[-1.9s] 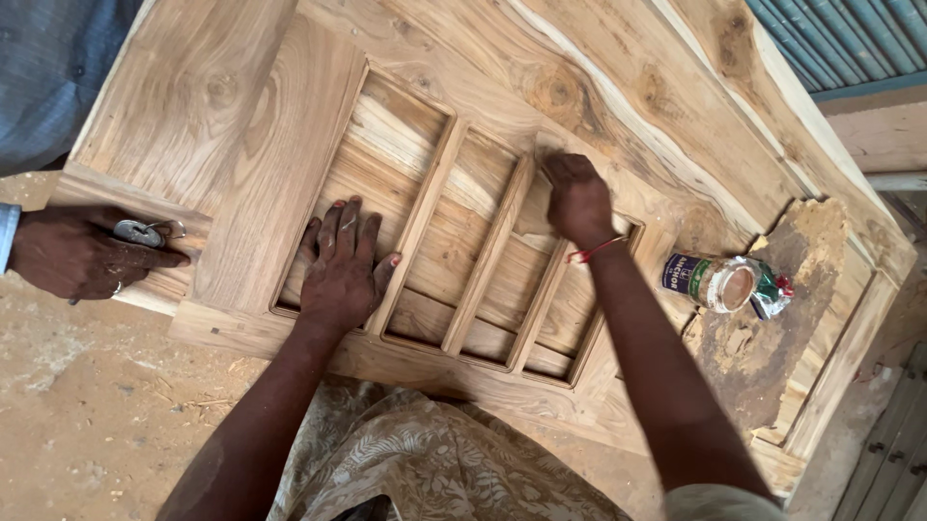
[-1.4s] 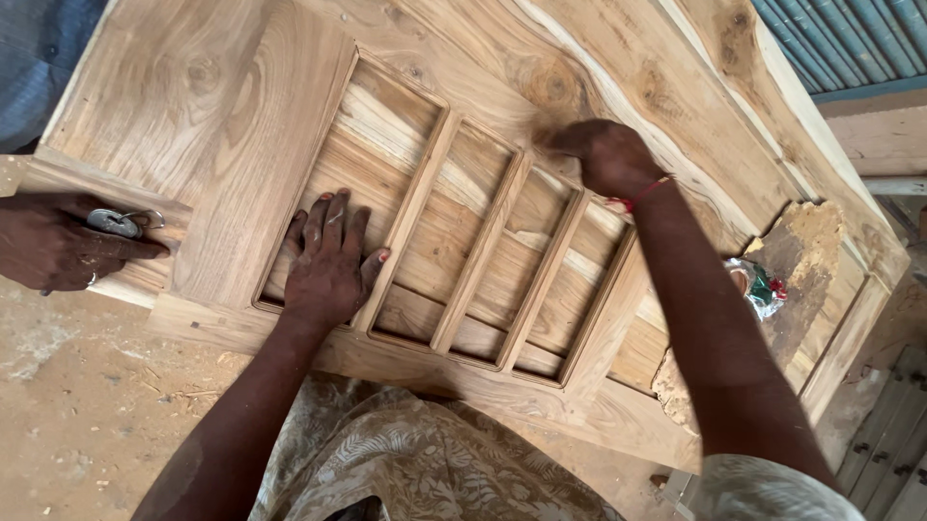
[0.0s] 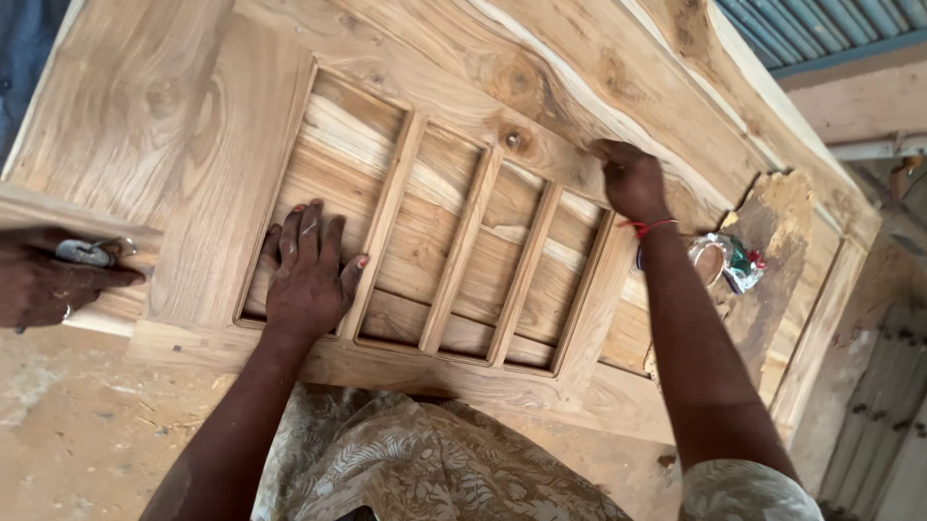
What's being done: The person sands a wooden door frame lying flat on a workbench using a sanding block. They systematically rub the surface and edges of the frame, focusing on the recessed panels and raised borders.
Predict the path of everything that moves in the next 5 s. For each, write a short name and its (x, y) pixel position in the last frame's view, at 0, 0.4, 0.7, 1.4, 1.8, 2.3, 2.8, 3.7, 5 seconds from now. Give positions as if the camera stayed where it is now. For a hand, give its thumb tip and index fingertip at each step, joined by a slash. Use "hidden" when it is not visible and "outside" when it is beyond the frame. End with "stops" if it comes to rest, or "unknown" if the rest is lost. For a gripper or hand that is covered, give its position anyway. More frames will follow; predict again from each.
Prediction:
small metal putty scraper: (595, 149) (606, 150) (577, 155) (611, 129) (574, 103) (578, 184) (599, 185) (587, 172) (612, 96)
right hand: (608, 162)/(595, 143) (616, 164)/(600, 147) (592, 175)/(575, 156) (626, 143)/(602, 131) (594, 107)/(567, 92) (593, 215)/(578, 186) (616, 206)/(602, 177) (623, 200)/(589, 175) (625, 104)/(606, 83)

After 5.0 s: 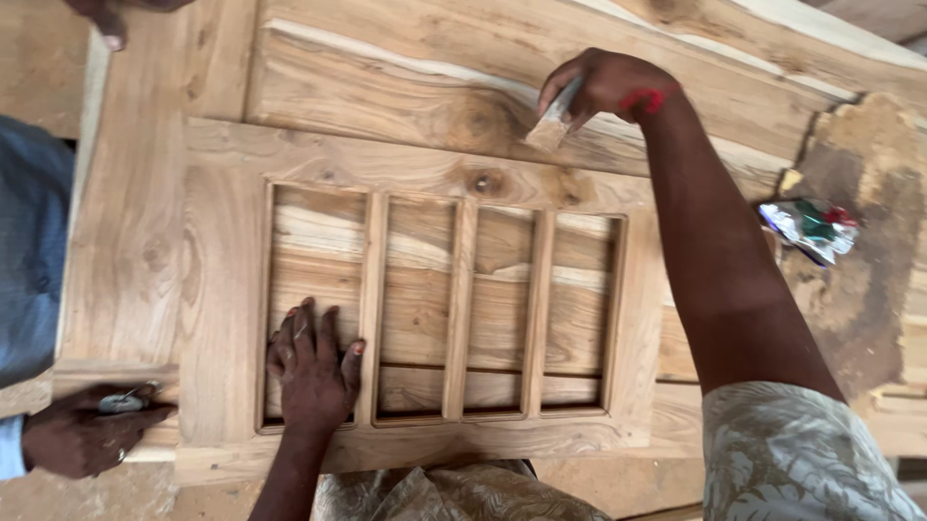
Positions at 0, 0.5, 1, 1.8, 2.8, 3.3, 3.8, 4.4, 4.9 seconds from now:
small metal putty scraper: (555, 119) (615, 206) (614, 191) (640, 215) (642, 214) (626, 194) (622, 191) (641, 215) (638, 222)
left hand: (359, 344)/(330, 307) (351, 338)/(322, 303) (353, 338)/(325, 305) (352, 339)/(325, 304) (387, 349)/(335, 311) (366, 332)/(338, 300) stops
right hand: (570, 122)/(544, 108) (625, 229)/(611, 202) (634, 213)/(605, 189) (654, 232)/(641, 217) (658, 230)/(642, 211) (638, 208)/(623, 191) (643, 212)/(617, 187) (660, 237)/(633, 219) (650, 237)/(633, 219)

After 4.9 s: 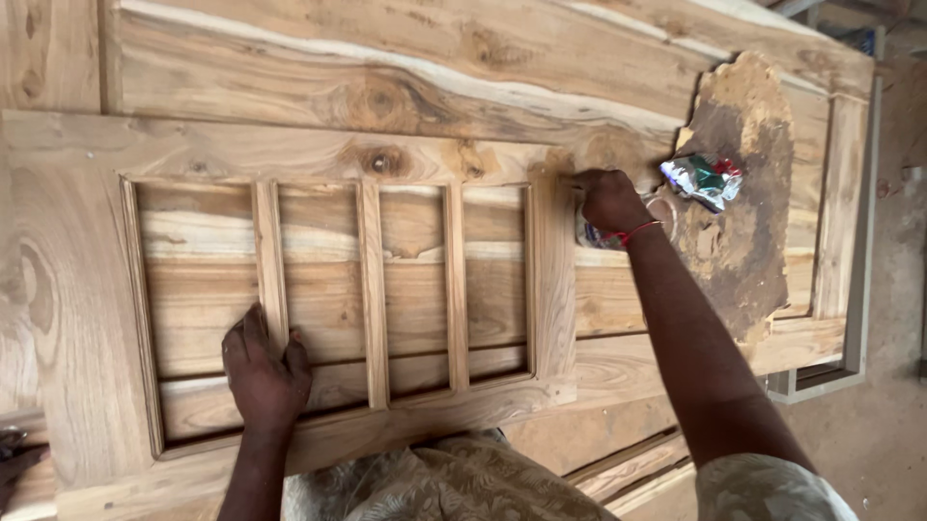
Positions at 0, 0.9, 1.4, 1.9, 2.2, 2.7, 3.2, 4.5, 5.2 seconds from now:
small metal putty scraper: (569, 181) (547, 183) (568, 353) (555, 370) (557, 371) (558, 359) (552, 355) (563, 376) (531, 398)
wooden frame with three slats: (316, 300) (317, 299) (324, 287) (322, 288) (317, 279) (304, 299) stops
left hand: (293, 335)/(254, 305) (297, 339)/(259, 310) (294, 339)/(251, 310) (290, 333)/(246, 309) (289, 331)/(244, 308) (293, 327)/(264, 301) (390, 376)/(365, 354) (391, 378)/(371, 371) (388, 380)/(370, 374)
right hand: (582, 194)/(564, 178) (577, 201)/(542, 186) (583, 366)/(572, 345) (573, 393)/(547, 370) (579, 390)/(551, 366) (580, 386)/(559, 356) (581, 380)/(559, 355) (607, 393)/(572, 386) (563, 412)/(528, 403)

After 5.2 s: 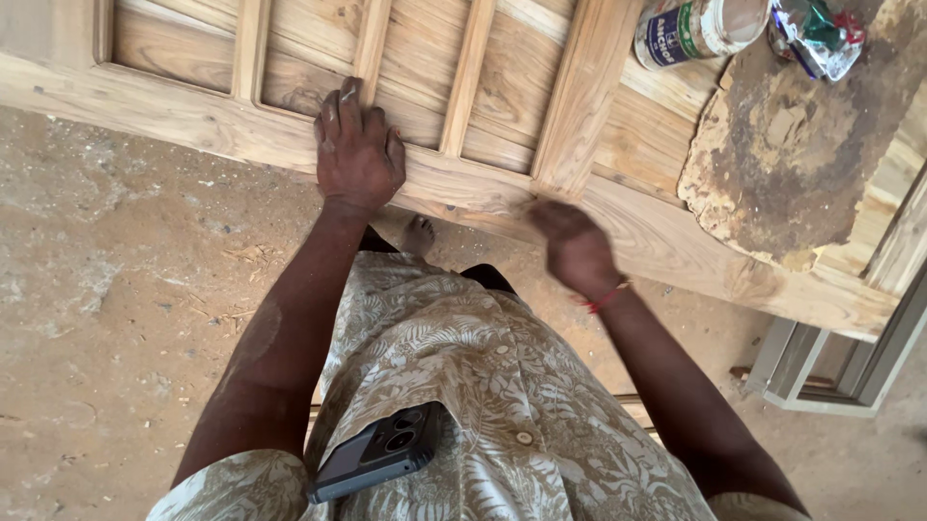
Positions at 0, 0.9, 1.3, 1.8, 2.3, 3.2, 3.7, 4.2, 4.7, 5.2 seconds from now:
small metal putty scraper: (533, 208) (543, 201) (551, 210) (583, 178) (538, 181) (527, 191) (485, 175) (414, 183) (385, 199) (376, 191)
left hand: (394, 132)/(377, 121) (386, 133)/(371, 122) (390, 140)/(377, 129) (480, 241)/(501, 220) (541, 228)/(541, 216) (524, 236)/(526, 226) (488, 213)/(488, 212) (425, 218)/(422, 218) (401, 227)/(402, 222) (394, 220)/(394, 223)
right hand: (562, 232)/(529, 212) (555, 228)/(542, 196) (547, 246)/(540, 209) (630, 192)/(598, 143) (581, 215)/(595, 172) (566, 244)/(567, 201) (594, 229)/(572, 203) (552, 204)/(540, 176) (567, 216)/(549, 197) (567, 225)/(555, 195)

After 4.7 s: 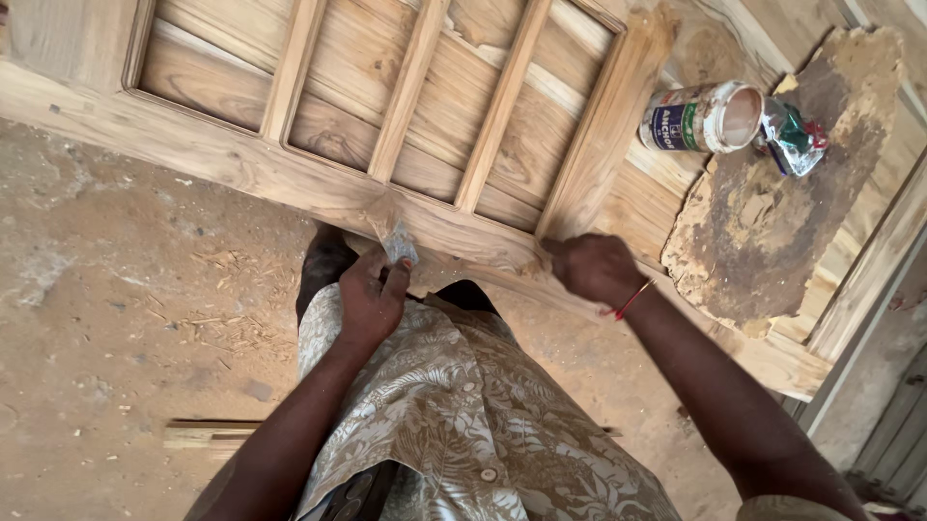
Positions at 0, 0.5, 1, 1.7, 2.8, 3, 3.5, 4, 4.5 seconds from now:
small metal putty scraper: (391, 230) (382, 222) (382, 221) (383, 220) (383, 213) (361, 211) (309, 216) (400, 230) (398, 240)
left hand: (405, 260)/(405, 254) (398, 252)/(397, 254) (395, 254)/(392, 260) (397, 253)/(400, 253) (394, 247)/(395, 243) (378, 245)/(380, 248) (327, 249)/(333, 245) (403, 267)/(406, 259) (404, 278)/(407, 268)
right hand: (561, 262)/(544, 240) (561, 269)/(550, 239) (556, 268)/(547, 243) (559, 281)/(549, 245) (481, 261)/(473, 222) (489, 259)/(487, 219) (508, 258)/(497, 223) (525, 250)/(531, 238) (519, 261)/(517, 267)

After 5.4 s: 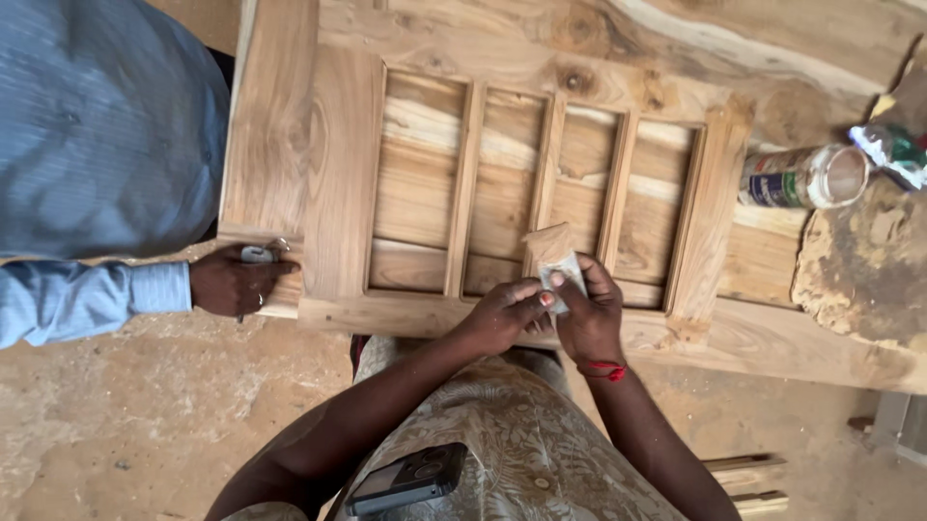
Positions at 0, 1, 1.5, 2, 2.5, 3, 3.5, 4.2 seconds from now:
small metal putty scraper: (555, 262) (439, 57) (418, 61) (415, 63) (429, 47) (388, 33) (371, 65) (402, 29)
left hand: (551, 296)/(558, 305) (419, 274)/(415, 267) (420, 273)/(417, 268) (412, 273)/(411, 261) (411, 271)/(408, 262) stops
right hand: (560, 279)/(561, 261) (449, 61)/(440, 41) (451, 85)/(418, 66) (442, 79)/(414, 69) (465, 58)/(430, 47) (418, 52)/(395, 42) (392, 83)/(367, 71) (449, 29)/(401, 29)

